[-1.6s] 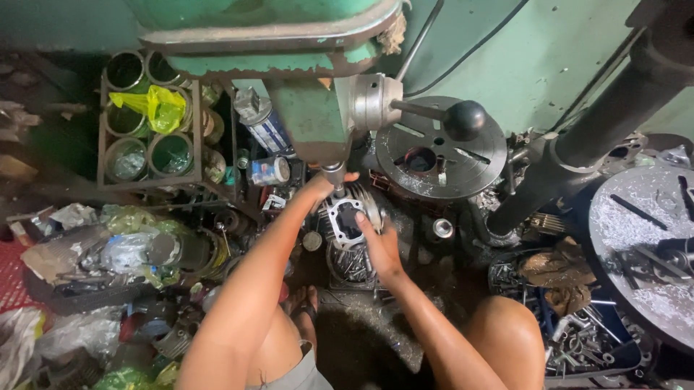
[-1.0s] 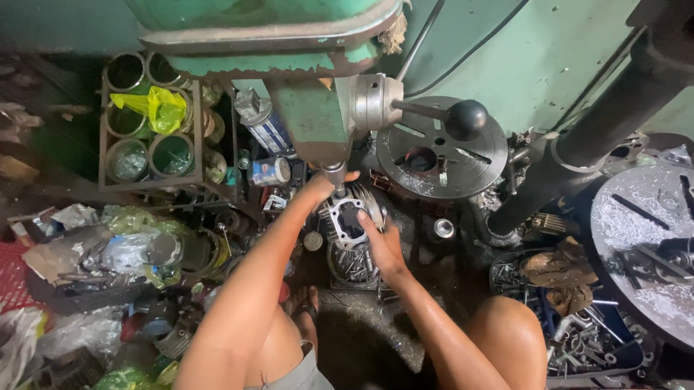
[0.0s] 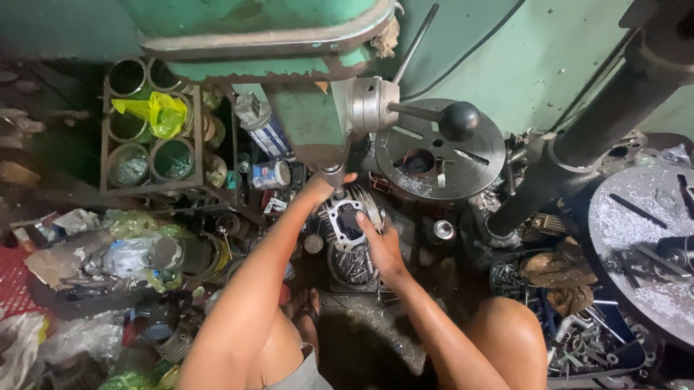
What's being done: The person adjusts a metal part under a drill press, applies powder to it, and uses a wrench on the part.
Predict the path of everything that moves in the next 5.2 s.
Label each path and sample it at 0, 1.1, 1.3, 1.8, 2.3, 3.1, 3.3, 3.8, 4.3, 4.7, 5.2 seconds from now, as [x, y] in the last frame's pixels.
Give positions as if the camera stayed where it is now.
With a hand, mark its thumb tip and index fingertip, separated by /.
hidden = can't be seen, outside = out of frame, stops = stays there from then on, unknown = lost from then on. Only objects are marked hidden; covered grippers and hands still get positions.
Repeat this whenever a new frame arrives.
right hand: [346, 205]/[361, 209] [347, 208]/[362, 214] [344, 207]/[358, 214] [344, 204]/[360, 210] [344, 212]/[364, 217] [352, 217]/[369, 222] [345, 209]/[359, 213] [342, 209]/[359, 216] [341, 204]/[354, 208] [346, 205]/[359, 210] [342, 210]/[354, 216]

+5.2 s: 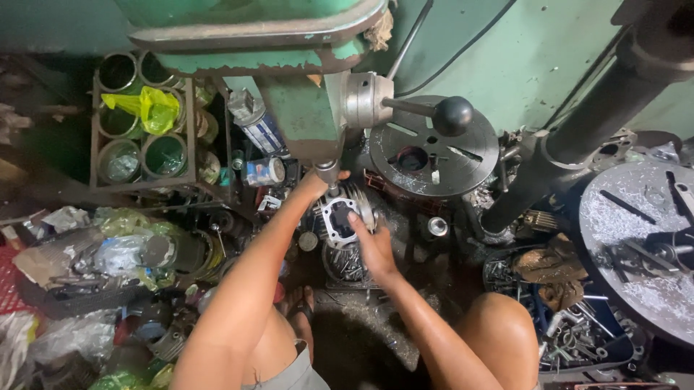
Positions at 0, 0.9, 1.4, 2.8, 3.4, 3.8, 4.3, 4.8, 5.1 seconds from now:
right hand: [339, 207]/[350, 213] [351, 215]/[366, 219] [342, 205]/[358, 210] [339, 204]/[356, 210] [340, 205]/[355, 212] [337, 201]/[360, 210] [343, 202]/[361, 206] stops

